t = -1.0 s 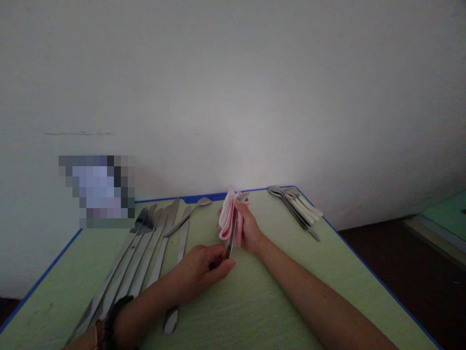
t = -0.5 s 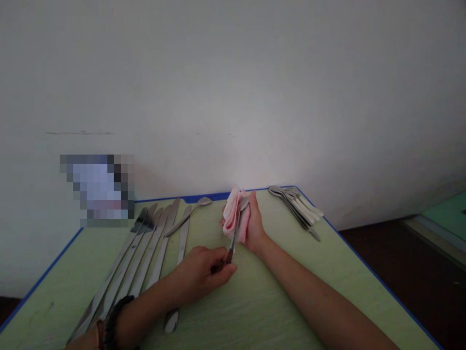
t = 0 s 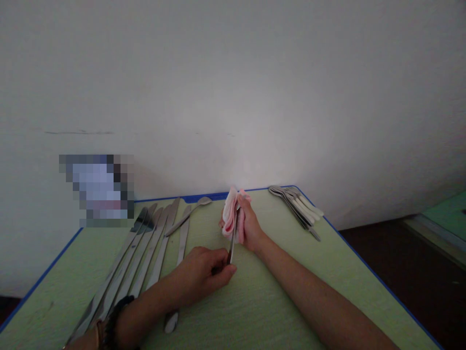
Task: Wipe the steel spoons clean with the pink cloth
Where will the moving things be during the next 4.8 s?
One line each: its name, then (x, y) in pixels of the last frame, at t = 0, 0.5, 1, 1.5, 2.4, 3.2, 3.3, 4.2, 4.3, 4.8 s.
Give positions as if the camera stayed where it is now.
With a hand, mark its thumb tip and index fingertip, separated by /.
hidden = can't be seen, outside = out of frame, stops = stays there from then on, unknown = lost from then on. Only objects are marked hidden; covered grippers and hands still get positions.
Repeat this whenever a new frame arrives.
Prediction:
steel spoon: (235, 227) (230, 226) (230, 223) (231, 219) (228, 217) (227, 220) (229, 220) (229, 219) (231, 218) (233, 216)
pink and white cloth: (233, 216) (231, 216) (230, 216) (230, 217) (226, 221) (225, 225) (227, 223) (227, 222) (227, 219) (230, 216)
left hand: (233, 268)/(219, 277) (231, 260)/(221, 275) (230, 255)/(225, 273) (229, 248)/(222, 272) (231, 256)/(225, 276) (230, 261)/(223, 279) (229, 261)/(219, 277) (228, 261)/(219, 274) (225, 259)/(219, 273) (229, 254)/(225, 266)
right hand: (239, 193)/(228, 206) (224, 203)/(225, 213) (223, 203)/(223, 216) (237, 193)/(223, 210) (225, 202)/(223, 215) (224, 205)/(221, 217) (227, 199)/(222, 214) (228, 199)/(223, 213) (233, 194)/(223, 211) (236, 191)/(223, 207)

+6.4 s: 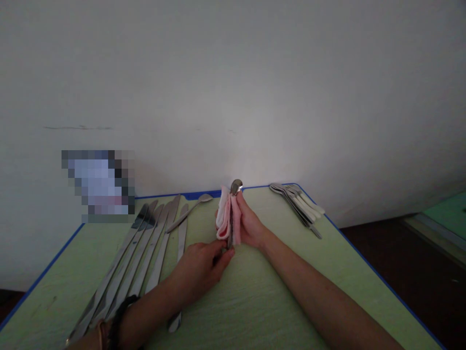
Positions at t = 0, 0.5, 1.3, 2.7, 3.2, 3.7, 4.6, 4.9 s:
steel spoon: (232, 213) (230, 214) (230, 215) (237, 206) (236, 207) (228, 205) (210, 201) (212, 208)
pink and white cloth: (227, 216) (227, 217) (227, 217) (234, 210) (235, 213) (230, 214) (221, 215) (215, 219)
left hand: (231, 251)/(227, 261) (228, 251)/(222, 264) (229, 250)/(222, 265) (220, 253)/(216, 259) (203, 204)/(202, 208) (203, 189)/(207, 187) (201, 183)/(199, 180) (207, 190)/(206, 190)
right hand: (237, 188)/(218, 202) (228, 196)/(221, 206) (227, 194)/(223, 204) (234, 188)/(229, 200) (229, 189)/(226, 204) unknown

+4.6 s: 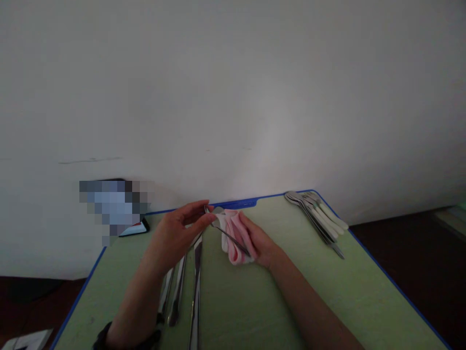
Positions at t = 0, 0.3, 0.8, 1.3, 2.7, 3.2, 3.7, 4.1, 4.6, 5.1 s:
steel spoon: (225, 232) (227, 237) (225, 238) (223, 241) (228, 248) (216, 243) (217, 233) (220, 239) (232, 251) (234, 243)
pink and white cloth: (236, 238) (231, 246) (229, 239) (223, 243) (233, 260) (215, 254) (222, 241) (223, 239) (231, 257) (238, 255)
left hand: (216, 215)/(212, 204) (222, 220)/(220, 215) (219, 217)/(215, 208) (218, 220)/(213, 211) (224, 227)/(223, 222) (215, 216)/(212, 211) (206, 206)/(201, 199) (215, 214)/(211, 203) (229, 222)/(229, 212) (228, 221)/(230, 216)
right hand: (233, 215)/(221, 224) (233, 230)/(221, 228) (231, 220)/(222, 219) (230, 223)/(226, 224) (226, 236)/(223, 234) (231, 262)/(213, 233) (228, 229)/(221, 221) (237, 215)/(221, 226) (231, 235)/(221, 232) (231, 235)/(222, 233)

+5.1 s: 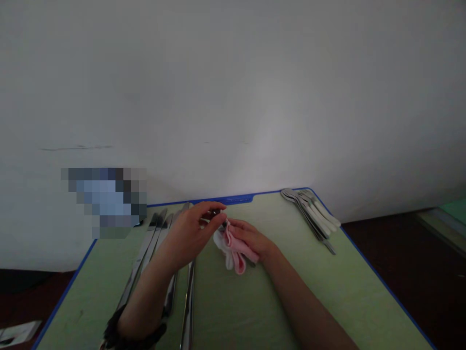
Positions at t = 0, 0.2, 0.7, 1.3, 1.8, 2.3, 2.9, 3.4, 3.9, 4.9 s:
steel spoon: (230, 236) (232, 238) (232, 243) (232, 241) (239, 258) (244, 267) (237, 258) (237, 257) (231, 248) (239, 257)
pink and white cloth: (234, 248) (234, 250) (235, 250) (237, 251) (245, 273) (245, 274) (240, 270) (240, 265) (238, 262) (243, 269)
left hand: (225, 214)/(227, 209) (226, 216)/(229, 210) (224, 219)/(229, 212) (224, 214)/(221, 212) (225, 233)/(220, 239) (224, 233)/(222, 242) (222, 234)/(217, 242) (224, 234)/(221, 229) (217, 228)/(215, 215) (226, 235)/(225, 236)
right hand: (228, 228)/(218, 226) (229, 229)/(217, 227) (223, 233)/(217, 226) (225, 230)/(217, 225) (234, 258)/(224, 244) (228, 248)/(222, 245) (228, 250)/(222, 244) (230, 244)/(225, 246) (228, 244)/(222, 246) (228, 247)/(224, 247)

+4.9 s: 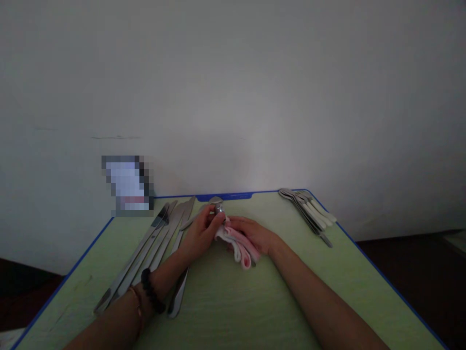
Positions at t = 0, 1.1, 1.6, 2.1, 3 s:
left hand: (224, 214)/(223, 217) (222, 212)/(224, 207) (224, 213)/(223, 204) (222, 210)/(223, 207) (225, 214)/(229, 214)

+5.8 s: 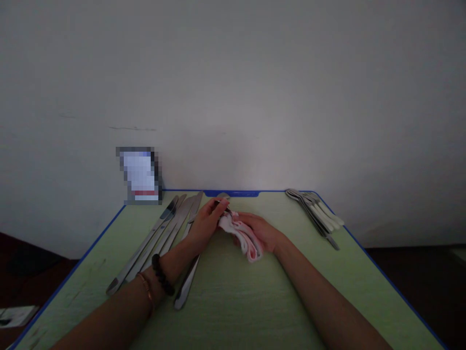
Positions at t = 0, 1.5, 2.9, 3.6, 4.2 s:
steel spoon: hidden (241, 226) (236, 228) (236, 229) (230, 220)

